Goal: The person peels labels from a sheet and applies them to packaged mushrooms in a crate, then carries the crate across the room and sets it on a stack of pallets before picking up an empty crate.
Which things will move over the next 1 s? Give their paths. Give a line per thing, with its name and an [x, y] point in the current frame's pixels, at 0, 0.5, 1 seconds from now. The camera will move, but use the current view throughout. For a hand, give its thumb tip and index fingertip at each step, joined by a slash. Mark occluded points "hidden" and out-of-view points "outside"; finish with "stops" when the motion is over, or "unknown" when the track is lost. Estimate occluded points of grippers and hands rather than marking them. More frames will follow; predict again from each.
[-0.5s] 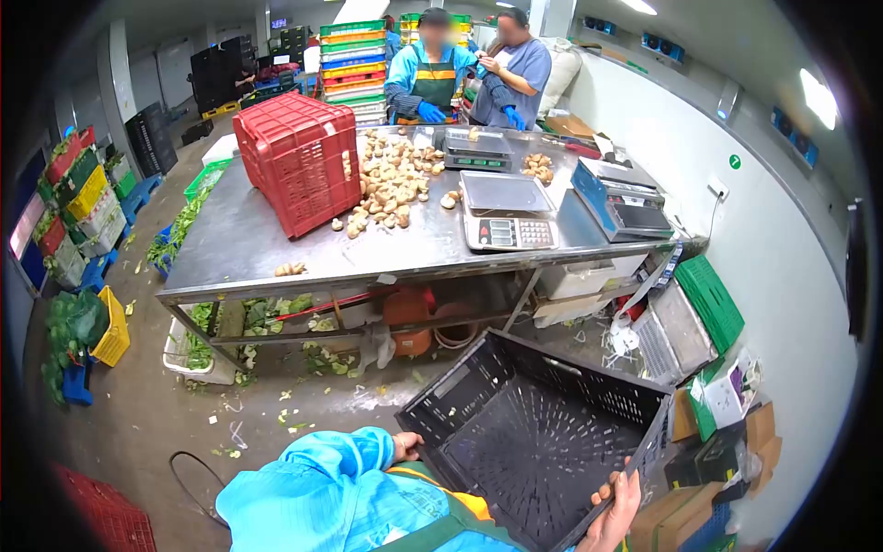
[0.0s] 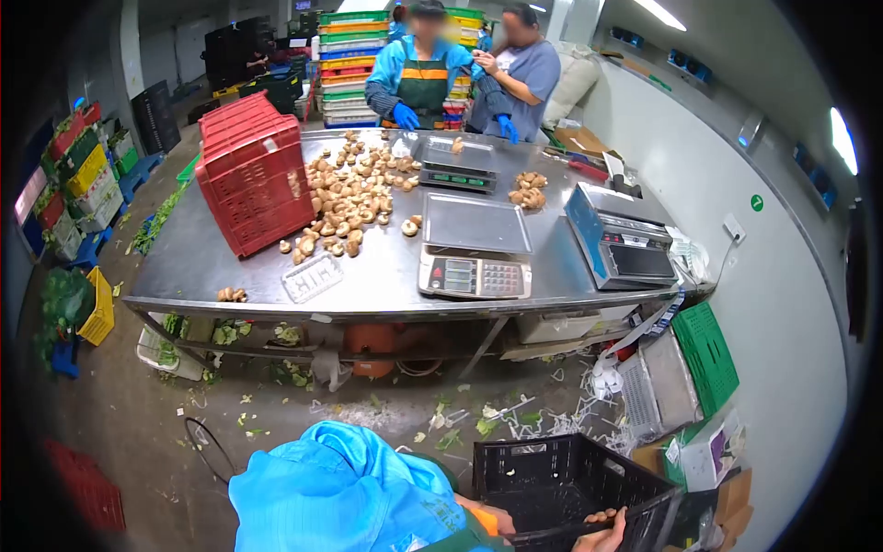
black plastic crate: [568, 494] [664, 459] [698, 420]
left hand: [505, 548]/[498, 545] [598, 497]/[609, 491] [634, 406]/[618, 408]
right hand: [626, 511]/[613, 515] [692, 471]/[693, 468] [747, 407]/[742, 405]

